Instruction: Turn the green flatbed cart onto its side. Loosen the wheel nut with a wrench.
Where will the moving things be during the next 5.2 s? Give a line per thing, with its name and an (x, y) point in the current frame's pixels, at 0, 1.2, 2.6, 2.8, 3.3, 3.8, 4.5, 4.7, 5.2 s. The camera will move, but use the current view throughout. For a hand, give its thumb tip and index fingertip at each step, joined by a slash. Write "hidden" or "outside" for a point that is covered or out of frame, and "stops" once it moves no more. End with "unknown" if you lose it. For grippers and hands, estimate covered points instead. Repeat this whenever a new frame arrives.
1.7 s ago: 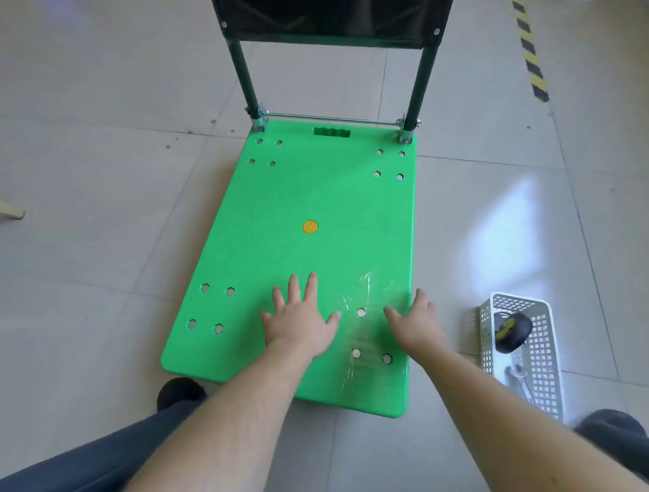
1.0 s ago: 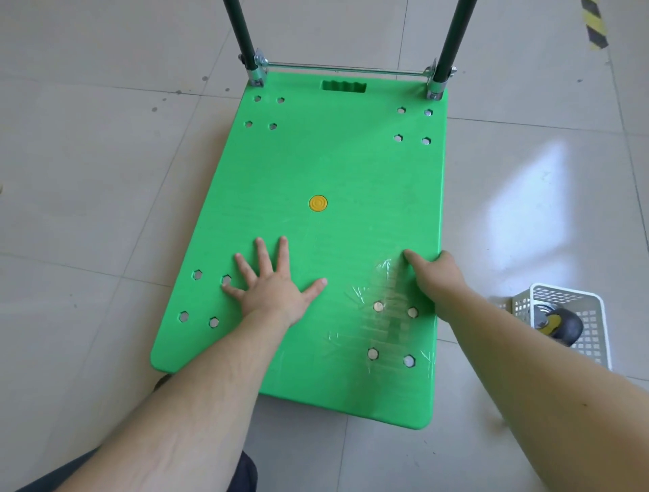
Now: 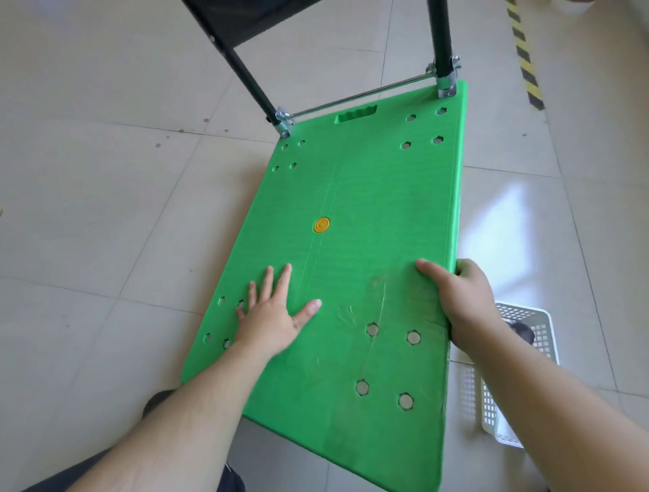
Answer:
green flatbed cart: (324, 228) (384, 286) (345, 254) (359, 309) (373, 330) (508, 389) (500, 319) (508, 311) (505, 320)
silver open-end wrench: (526, 406) (526, 406) (526, 406) (526, 406) (526, 406) (526, 406) (523, 406) (517, 399) (509, 399)
left hand: (318, 300)/(287, 263) (345, 336)/(332, 309) (339, 318)/(346, 336) (373, 311)/(364, 301) (382, 381)/(362, 328) (507, 445)/(441, 367) (490, 369)/(450, 303) (483, 363)/(474, 304) (496, 377)/(469, 306)
right hand: (416, 262)/(430, 268) (420, 299)/(437, 293) (315, 268)/(348, 259) (377, 276)/(386, 279) (544, 379)/(535, 388) (578, 397)/(569, 412) (545, 436)/(547, 434) (539, 431)/(536, 430) (537, 428)/(531, 422)

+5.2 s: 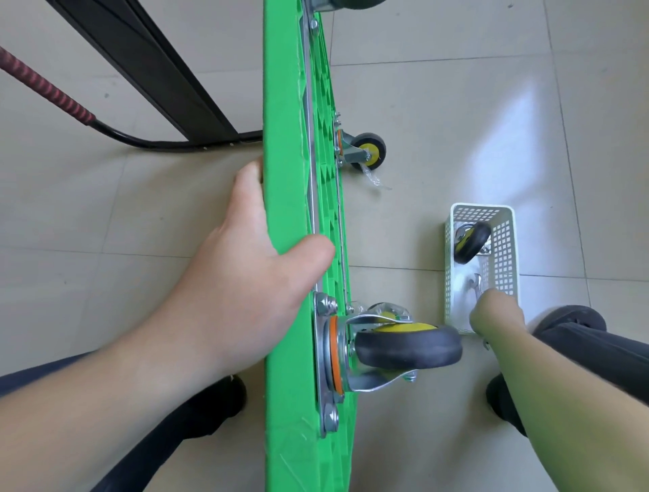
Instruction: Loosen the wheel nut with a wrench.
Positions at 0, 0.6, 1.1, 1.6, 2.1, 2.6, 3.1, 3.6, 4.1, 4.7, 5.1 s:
green flatbed cart: (289, 172) (290, 169) (285, 155) (279, 157) (273, 150) (272, 150) (270, 157) (277, 168) (266, 168) stops
silver open-end wrench: (480, 299) (504, 288) (478, 272) hidden (424, 123) (392, 117) (374, 194) (347, 222) (328, 228) (334, 239) (333, 236)
left hand: (320, 240)/(307, 179) (329, 235)/(294, 174) (333, 240)/(290, 175) (328, 247)/(303, 189) (343, 301)/(295, 162) (335, 331)/(297, 179) (326, 340)/(288, 174) (338, 340)/(282, 185) (324, 337)/(272, 160) (328, 326)/(284, 183) (329, 324)/(289, 184)
right hand: (490, 317)/(486, 313) (491, 268)/(501, 296) (486, 242)/(450, 237) (485, 172)/(489, 187) (400, 84)/(403, 160) (375, 117)/(383, 148) (379, 172)/(366, 183) (347, 197)/(347, 199) (321, 211)/(322, 213) (327, 216)/(331, 222) (329, 215)/(330, 225)

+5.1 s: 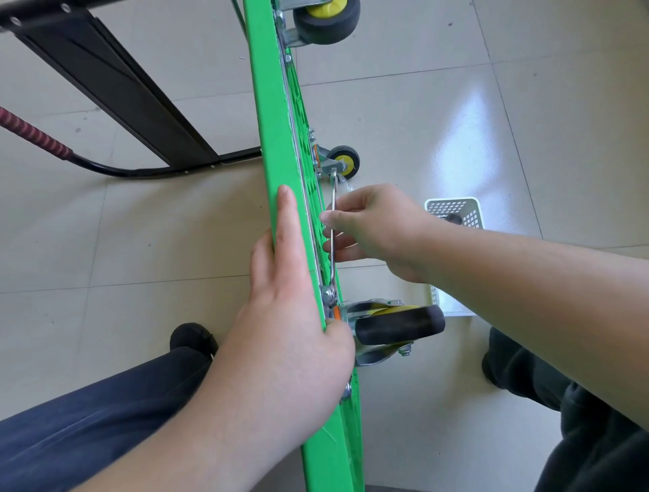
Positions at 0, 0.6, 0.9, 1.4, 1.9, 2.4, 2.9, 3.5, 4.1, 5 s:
silver open-end wrench: (333, 235) (323, 233) (332, 235) (345, 234) (337, 238) (330, 225) (326, 255) (349, 204) (336, 233) (332, 246)
left hand: (344, 304)/(306, 192) (335, 319)/(295, 174) (335, 317)/(294, 171) (343, 307)/(303, 193) (336, 294)/(298, 171) (342, 304)/(308, 183) (335, 319)/(288, 173) (335, 320)/(287, 179) (335, 314)/(285, 176) (331, 317)/(282, 177)
right hand: (325, 218)/(326, 228) (319, 226)/(330, 243) (326, 222)/(330, 228) (347, 200)/(348, 221) (331, 213)/(333, 233) (320, 201)/(333, 227) (327, 261)/(324, 256) (349, 176)/(343, 190) (332, 207)/(333, 219) (327, 248)/(327, 244)

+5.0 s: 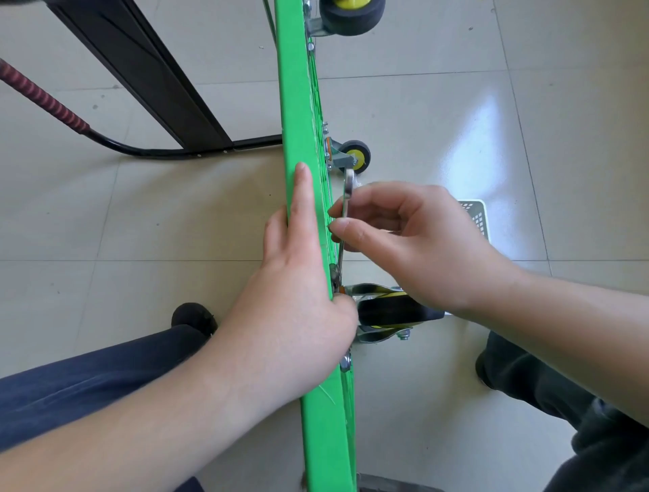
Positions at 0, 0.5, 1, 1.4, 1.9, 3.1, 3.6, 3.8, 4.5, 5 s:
silver open-end wrench: (344, 225) (364, 190) (351, 217) (342, 213) (345, 211) (351, 217) (344, 212) (343, 209) (347, 218) (360, 206)
right hand: (339, 226)/(339, 223) (365, 162)/(360, 177) (351, 192)/(353, 206) (337, 188)/(337, 205) (341, 202)/(336, 207) (350, 186)/(352, 200) (339, 188)/(338, 200) (338, 190)/(338, 202) (343, 216)/(340, 210) (361, 175)/(359, 190)

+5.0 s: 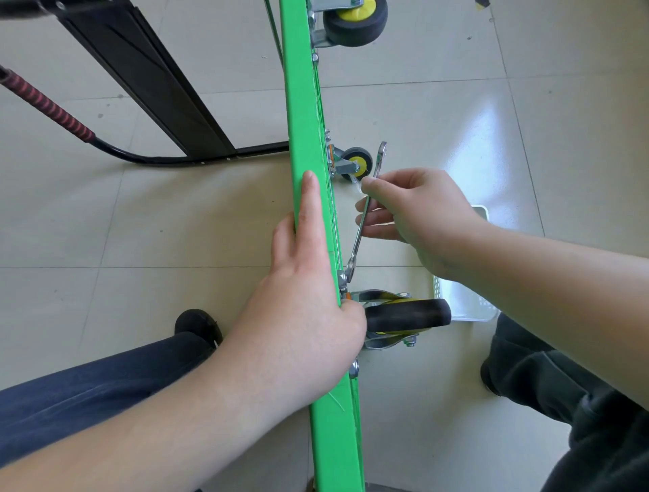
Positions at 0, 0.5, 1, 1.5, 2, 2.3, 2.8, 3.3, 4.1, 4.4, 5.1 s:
silver open-end wrench: (365, 212) (351, 224) (353, 221) (355, 231) (369, 206) (362, 222) (349, 218) (350, 230) (376, 211) (363, 227) (350, 225)
right hand: (366, 181)/(364, 196) (348, 197)/(347, 209) (349, 209)/(343, 214) (352, 228)/(348, 224) (370, 177)/(367, 191) (360, 191)/(361, 206) (346, 191)/(345, 204) (344, 230)/(341, 226) (379, 182)/(376, 199) (368, 195)/(367, 209) (346, 200)/(347, 212)

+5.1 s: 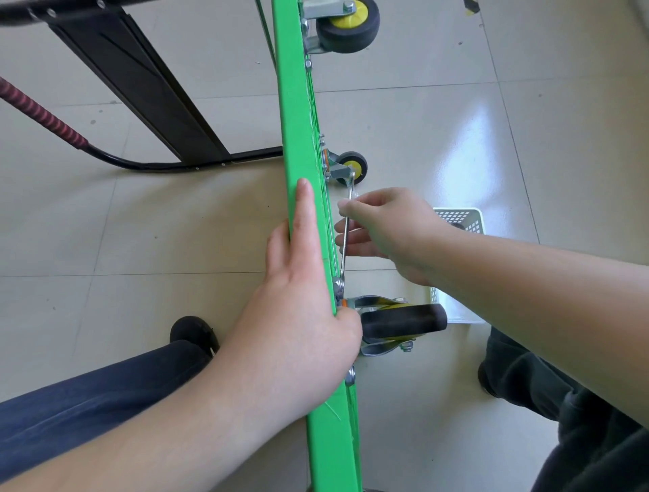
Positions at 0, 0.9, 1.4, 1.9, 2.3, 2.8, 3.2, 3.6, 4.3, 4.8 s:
silver open-end wrench: (346, 230) (347, 244) (373, 203) (356, 237) (351, 233) (348, 221) (351, 240) (368, 191) (352, 233) (347, 225)
right hand: (342, 206)/(343, 218) (342, 250)/(343, 243) (378, 174)/(373, 186) (360, 205)/(359, 221) (348, 205)/(350, 216) (345, 203)/(344, 208) (350, 240)/(347, 237) (371, 172)/(365, 180) (351, 203)/(353, 216) (343, 199)/(342, 210)

